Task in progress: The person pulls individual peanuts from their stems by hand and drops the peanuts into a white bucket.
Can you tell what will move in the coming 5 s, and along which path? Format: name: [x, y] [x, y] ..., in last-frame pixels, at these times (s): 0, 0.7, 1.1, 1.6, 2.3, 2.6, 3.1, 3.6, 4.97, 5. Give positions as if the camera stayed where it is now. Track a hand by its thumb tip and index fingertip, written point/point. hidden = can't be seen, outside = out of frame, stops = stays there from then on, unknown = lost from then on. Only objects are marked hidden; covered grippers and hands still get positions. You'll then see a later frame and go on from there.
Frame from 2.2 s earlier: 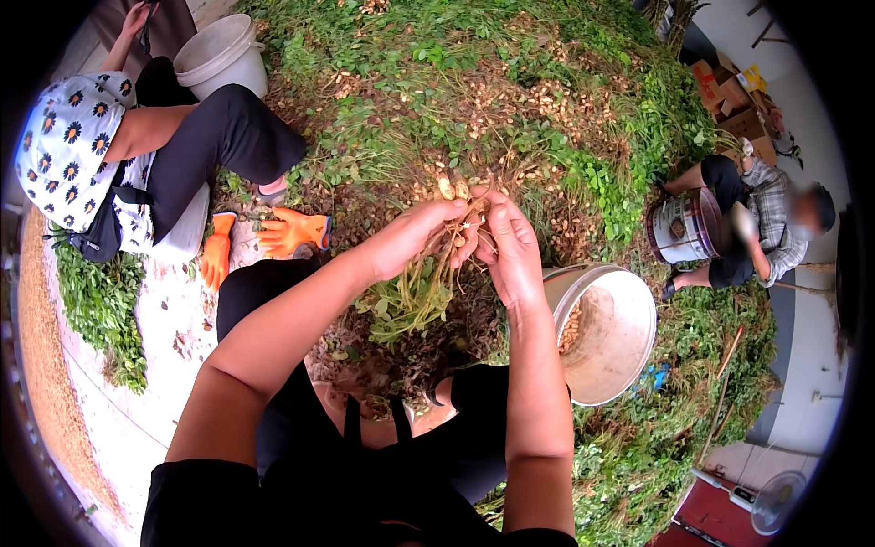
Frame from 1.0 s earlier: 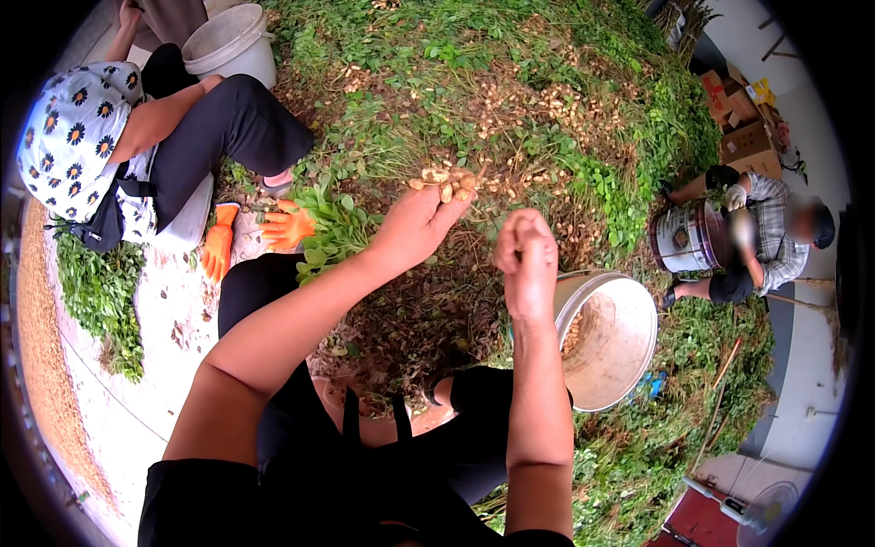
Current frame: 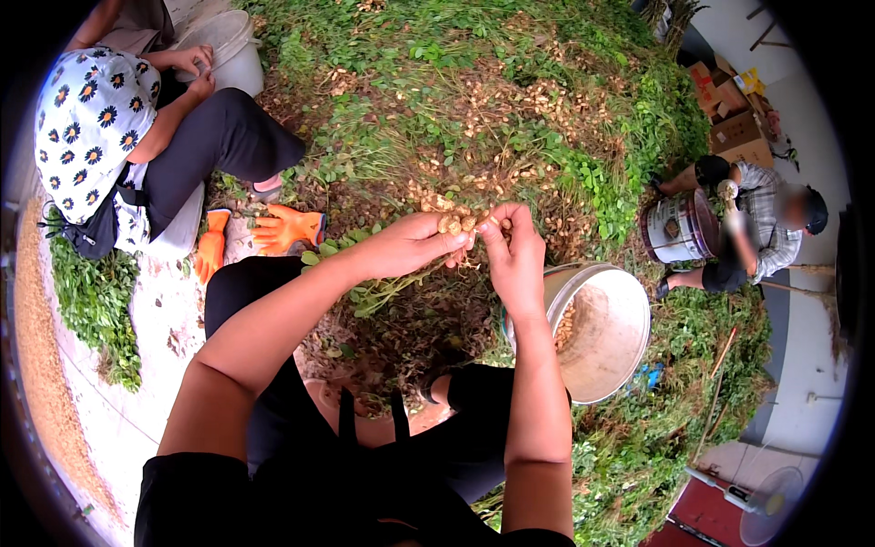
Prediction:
leafy peanut plant with pods: [410, 254] [399, 237] [416, 250] [427, 249] [407, 247] [383, 243] [383, 241] [388, 240] stops
left hand: [467, 238]/[467, 250] [474, 235]/[474, 227] [478, 229]/[477, 231] [468, 204]/[478, 209] [460, 201]/[467, 208] [450, 204]/[446, 211] [451, 189]/[442, 208] [466, 215]/[450, 214] [455, 213]/[452, 193] [454, 215]/[448, 199]
right hand: [483, 219]/[493, 219] [539, 232]/[537, 216] [489, 222]/[494, 206] [545, 190]/[527, 185] [514, 186]/[488, 186] [458, 199]/[459, 198] [497, 193]/[480, 189] [474, 200]/[484, 205] [520, 189]/[502, 187] [516, 187]/[497, 186]

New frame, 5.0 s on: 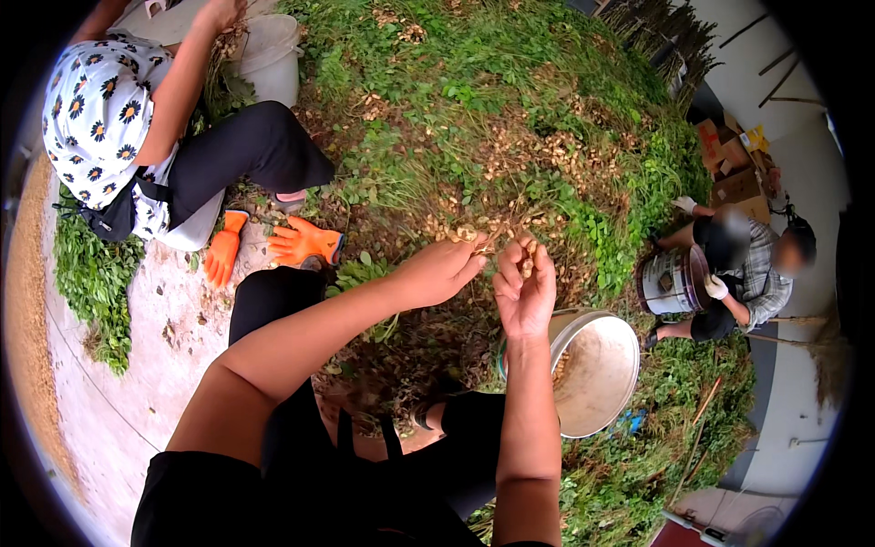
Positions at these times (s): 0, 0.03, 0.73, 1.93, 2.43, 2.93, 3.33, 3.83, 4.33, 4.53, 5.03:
leafy peanut plant with pods: [417, 273] [417, 274] [381, 263] [415, 286] [577, 404] [529, 528] hidden hidden hidden hidden hidden
left hand: [482, 258]/[478, 238] [480, 259]/[474, 243] [453, 274]/[464, 256] [462, 207]/[477, 215] [450, 193]/[468, 208] [423, 176]/[435, 179] [378, 139]/[391, 140] [357, 170]/[371, 174] [370, 177]/[383, 182] [368, 180]/[381, 184] [377, 178]/[390, 180]
right hand: [543, 244]/[528, 240] [540, 242]/[523, 239] [478, 260]/[465, 266] [492, 315]/[520, 283] [591, 389]/[587, 379] [595, 498]/[619, 491] [491, 268]/[492, 257] [430, 230]/[442, 217] [429, 211]/[432, 192] [413, 219]/[419, 203] [420, 215]/[431, 214]

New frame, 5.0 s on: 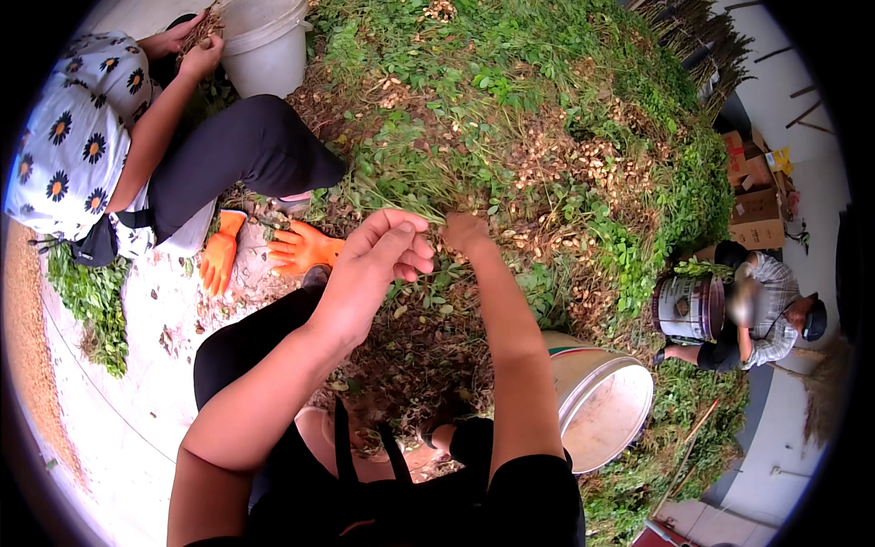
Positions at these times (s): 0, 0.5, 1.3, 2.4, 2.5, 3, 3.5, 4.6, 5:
peanut plant with dense pod cluster: [421, 208] [387, 267] [451, 351] [533, 374] [513, 355] [445, 271] [425, 275] hidden hidden
peanut plant with long reddish root: [440, 212] [469, 240] [477, 335] [479, 354] [493, 361] [544, 354] [596, 341] [490, 382] [495, 327]
left hand: [409, 227]/[425, 228] [418, 243]/[432, 202] [500, 260]/[481, 225] [506, 277]/[502, 267] [493, 250]/[487, 248] [437, 184]/[435, 188] [443, 214]/[439, 214] [553, 394]/[544, 338] [541, 297]/[525, 284]
right hand: [443, 228]/[454, 226] [488, 201]/[496, 205] [612, 305]/[608, 281] [554, 328]/[540, 320] [575, 324]/[557, 318] [648, 328]/[631, 331] [683, 367]/[674, 357] [612, 299]/[590, 307] [587, 299]/[579, 268]

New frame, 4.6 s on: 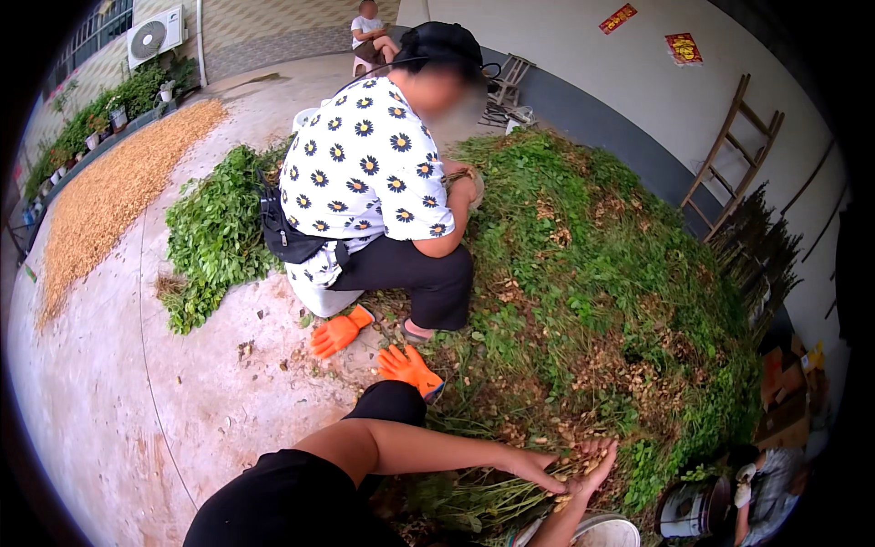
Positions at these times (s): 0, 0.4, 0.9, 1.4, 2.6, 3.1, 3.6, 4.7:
peanut plant with long reddish root: [520, 485] [538, 446] [540, 433] [540, 437] [533, 430] [533, 437] [530, 425] [534, 433]
left hand: [567, 487]/[566, 468] [574, 428]/[565, 426] [571, 401]/[559, 401] [566, 415]/[565, 422] [560, 402]/[559, 413] [572, 407]/[570, 415] [565, 384]/[552, 395] [569, 396]/[565, 400]
right hand: [619, 443]/[603, 448] [603, 438]/[602, 424] [563, 435]/[565, 430] [570, 434]/[578, 426] [591, 439]/[583, 431] [563, 435]/[559, 432] [579, 438]/[574, 432] [552, 424]/[553, 427]

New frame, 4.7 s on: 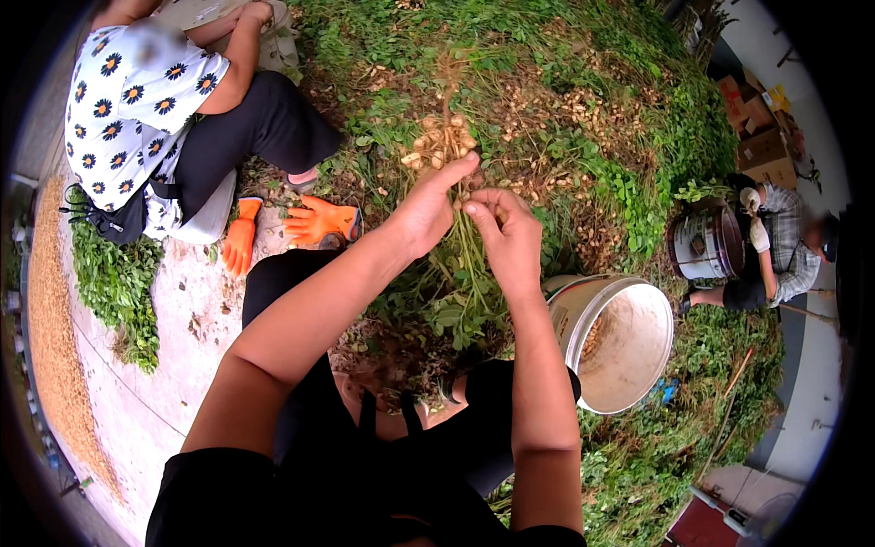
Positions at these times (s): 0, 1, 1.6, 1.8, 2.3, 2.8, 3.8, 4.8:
peanut plant with long reddish root: [457, 226] [462, 233] [442, 222] [442, 199] [448, 230] [465, 259] [473, 246] [449, 245]
left hand: [472, 156]/[476, 163] [492, 186]/[494, 199] [459, 157]/[459, 183] [486, 177]/[477, 204] [496, 230]/[493, 219] [514, 225]/[519, 222] [498, 190]/[501, 199] [478, 178]/[478, 194]
right hand: [475, 203]/[481, 205] [478, 224]/[497, 226] [551, 252]/[555, 245] [615, 288]/[619, 282] [507, 229]/[513, 207] [531, 219]/[536, 210] [492, 227]/[504, 217] [507, 225]/[509, 224]

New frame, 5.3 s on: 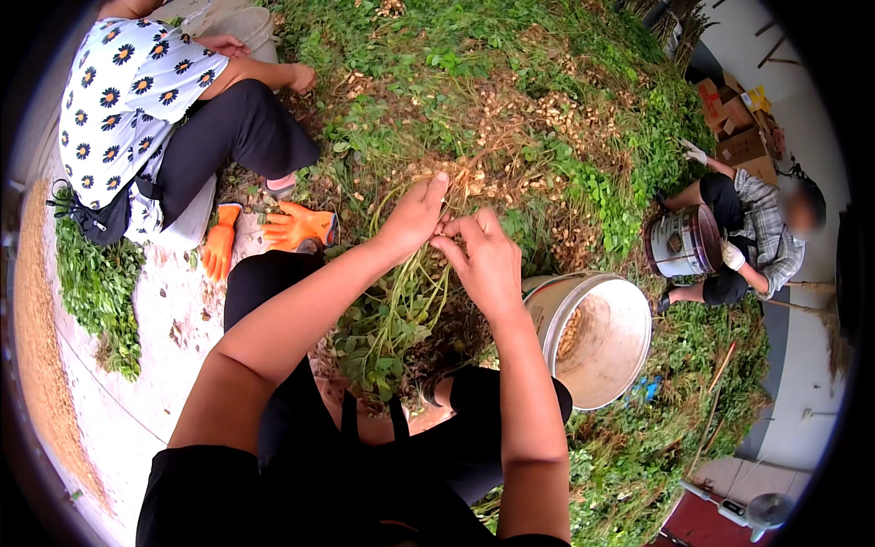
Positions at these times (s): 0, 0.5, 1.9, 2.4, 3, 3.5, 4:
peanut plant with long reddish root: [421, 253] [409, 232] [439, 230] [410, 229] [437, 236] [426, 225] [440, 237]
left hand: [444, 173]/[453, 195] [414, 148]/[424, 172] [447, 170]/[466, 175] [422, 150]/[438, 163] [444, 164]/[464, 179] [422, 151]/[442, 163] [444, 167]/[465, 181]
right hand: [444, 239]/[459, 235] [500, 275]/[509, 276] [481, 225]/[483, 224] [557, 207]/[531, 216] [473, 213]/[482, 214] [526, 208]/[514, 196] [476, 215]/[480, 217]

